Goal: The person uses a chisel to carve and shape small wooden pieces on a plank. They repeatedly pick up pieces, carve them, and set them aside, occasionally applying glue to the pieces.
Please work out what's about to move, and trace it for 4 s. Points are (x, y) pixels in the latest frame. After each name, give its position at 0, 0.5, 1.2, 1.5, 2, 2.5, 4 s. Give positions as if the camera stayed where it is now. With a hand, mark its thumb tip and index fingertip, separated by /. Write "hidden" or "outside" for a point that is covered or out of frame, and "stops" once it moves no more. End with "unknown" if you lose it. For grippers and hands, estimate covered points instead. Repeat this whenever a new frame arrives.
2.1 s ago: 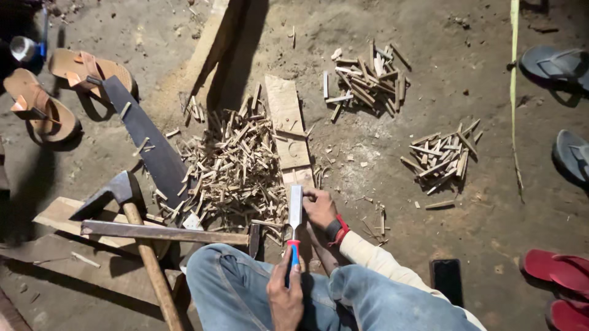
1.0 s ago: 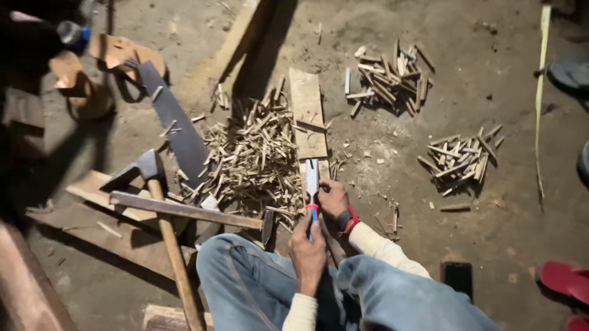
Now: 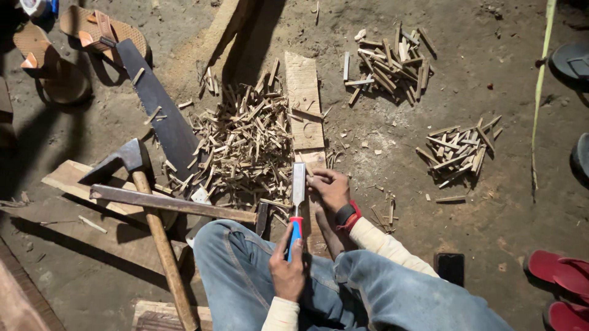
chisel with blue and red handle: (296, 213) (299, 217) (301, 195) (303, 218) (304, 217) (298, 195) (287, 221)
left hand: (298, 242)/(291, 226) (299, 246)/(292, 230) (302, 222)/(296, 209) (305, 244)/(297, 229) (306, 245)/(298, 231) (297, 218)/(295, 203) (287, 245)/(278, 230)
right hand: (310, 178)/(311, 172) (309, 179)/(309, 173) (309, 179)/(317, 175) (308, 178)/(316, 174) (311, 178)/(318, 178) (308, 179)/(314, 169) (399, 121)/(403, 115)

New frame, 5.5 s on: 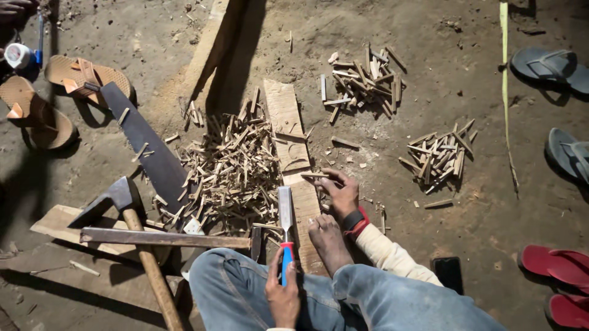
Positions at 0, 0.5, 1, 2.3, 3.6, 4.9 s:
chisel with blue and red handle: (286, 237) (286, 237) (287, 243) (302, 253) (299, 215) (296, 225)
small wooden stick: (315, 175) (306, 183) (302, 184) (299, 184) (301, 176) (298, 177)
left hand: (290, 263)/(282, 248) (291, 262)/(283, 249) (292, 272)/(283, 255) (308, 283)/(297, 266) (302, 238)/(294, 228) (300, 251)/(293, 240)
right hand: (324, 178)/(322, 169) (314, 195)/(312, 184) (308, 198)/(310, 177) (304, 199)/(313, 170) stops

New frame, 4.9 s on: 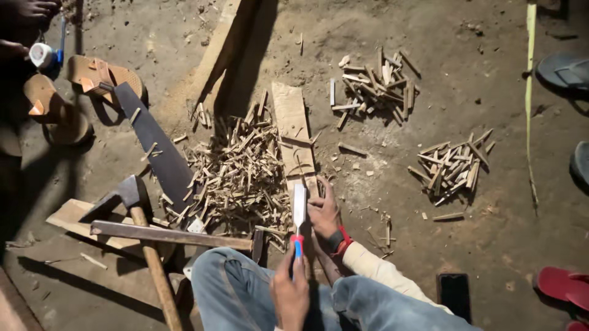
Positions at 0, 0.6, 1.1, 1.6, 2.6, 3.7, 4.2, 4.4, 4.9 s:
chisel with blue and red handle: (297, 232) (298, 224) (300, 229) (287, 214) (289, 241) (300, 240) (301, 237) (303, 220) (279, 240)
left hand: (300, 259)/(293, 247) (300, 249)/(294, 236) (302, 253)/(295, 242) (289, 240)/(282, 223) (295, 270)/(285, 253) (304, 270)/(297, 255) (303, 260)/(297, 249) (304, 245)/(298, 232) (283, 269)/(274, 251)
right hand: (308, 205)/(320, 178) (307, 203)/(319, 176) (306, 204)/(321, 177) (301, 197)/(307, 176) (310, 204)/(307, 193) (307, 203)/(317, 185) (308, 201)/(317, 181) (312, 197)/(317, 178) (310, 201)/(307, 191)

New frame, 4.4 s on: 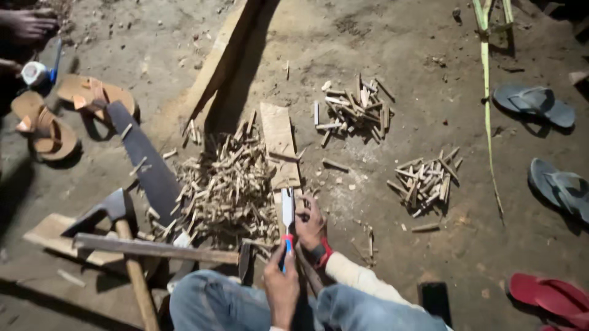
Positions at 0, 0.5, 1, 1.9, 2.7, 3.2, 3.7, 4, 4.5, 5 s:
chisel with blue and red handle: (289, 232) (266, 252) (275, 252) (284, 260) (283, 233) (284, 249) (283, 251) (284, 233) (265, 250) (280, 250)
small wooden stick: (289, 193) (291, 201) (286, 201) (285, 201) (285, 193) (285, 197) (284, 197) (284, 195) (289, 205) (291, 209)
left hand: (290, 256)/(284, 245) (269, 281)/(261, 264) (280, 280)/(272, 264) (288, 290)/(280, 273) (285, 262)/(279, 248) (285, 272)/(278, 259) (283, 273)/(277, 257) (285, 260)/(278, 249) (266, 275)/(261, 259) (283, 277)/(277, 259)
right hand: (297, 210)/(302, 191) (296, 214)/(293, 205) (297, 215)/(292, 204) (290, 217)/(300, 190) (293, 217)/(302, 188) (291, 218)/(303, 188) (288, 213)/(304, 186) (293, 217)/(302, 188) (293, 215)/(294, 198) (292, 216)/(290, 218)

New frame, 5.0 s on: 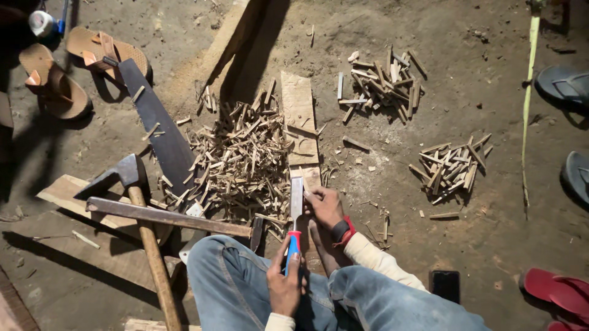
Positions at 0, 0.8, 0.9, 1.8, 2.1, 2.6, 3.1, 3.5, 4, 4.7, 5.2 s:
chisel with blue and red handle: (294, 227) (298, 239) (298, 234) (283, 216) (285, 223) (288, 222) (291, 221) (292, 220) (287, 208) (273, 157) (279, 153)
short thick wooden stick: (356, 143) (356, 143) (356, 143) (356, 143) (356, 143) (349, 137) (317, 171) (312, 173) (317, 164) (312, 183) (308, 184)
left hand: (296, 255)/(291, 236) (299, 267)/(291, 252) (299, 259)/(292, 242) (281, 241)/(276, 226) (284, 248)/(278, 231) (287, 247)/(280, 231) (291, 246)/(283, 229) (293, 245)/(284, 228) (298, 256)/(289, 226) (301, 145)/(288, 143) (307, 139)/(295, 141)
right hand: (306, 193)/(304, 196) (306, 195)/(304, 196) (307, 196)/(303, 198) (312, 190)/(308, 191) (412, 183)/(404, 183) (345, 146)/(343, 133) (326, 175)/(328, 170) (315, 176)/(320, 169) (317, 171)/(319, 152) (314, 184)/(313, 175) (312, 187)/(310, 178)

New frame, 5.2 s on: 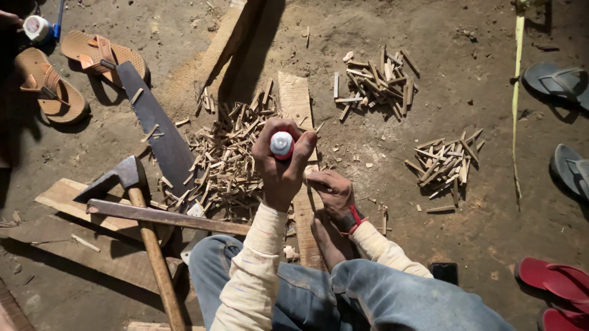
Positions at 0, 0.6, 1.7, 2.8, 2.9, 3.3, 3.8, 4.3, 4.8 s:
chisel with blue and red handle: (283, 147) (285, 147) (300, 155) (310, 153) (312, 157) (307, 178) (293, 240) (277, 235) (279, 233)
left hand: (310, 133)/(297, 136) (313, 132)/(300, 136) (328, 145)/(314, 144) (339, 144)/(323, 142) (336, 147)/(328, 147) (333, 172)/(321, 164) (278, 267)/(284, 249) (285, 276)/(272, 254) (296, 272)/(273, 245)
right hand: (312, 184)/(310, 175) (316, 190)/(309, 178) (321, 193)/(314, 182) (314, 184)/(316, 177) (315, 183)/(317, 177) (314, 172)/(314, 160) (303, 179)/(309, 156) (308, 186)/(309, 177) (307, 187)/(309, 174)

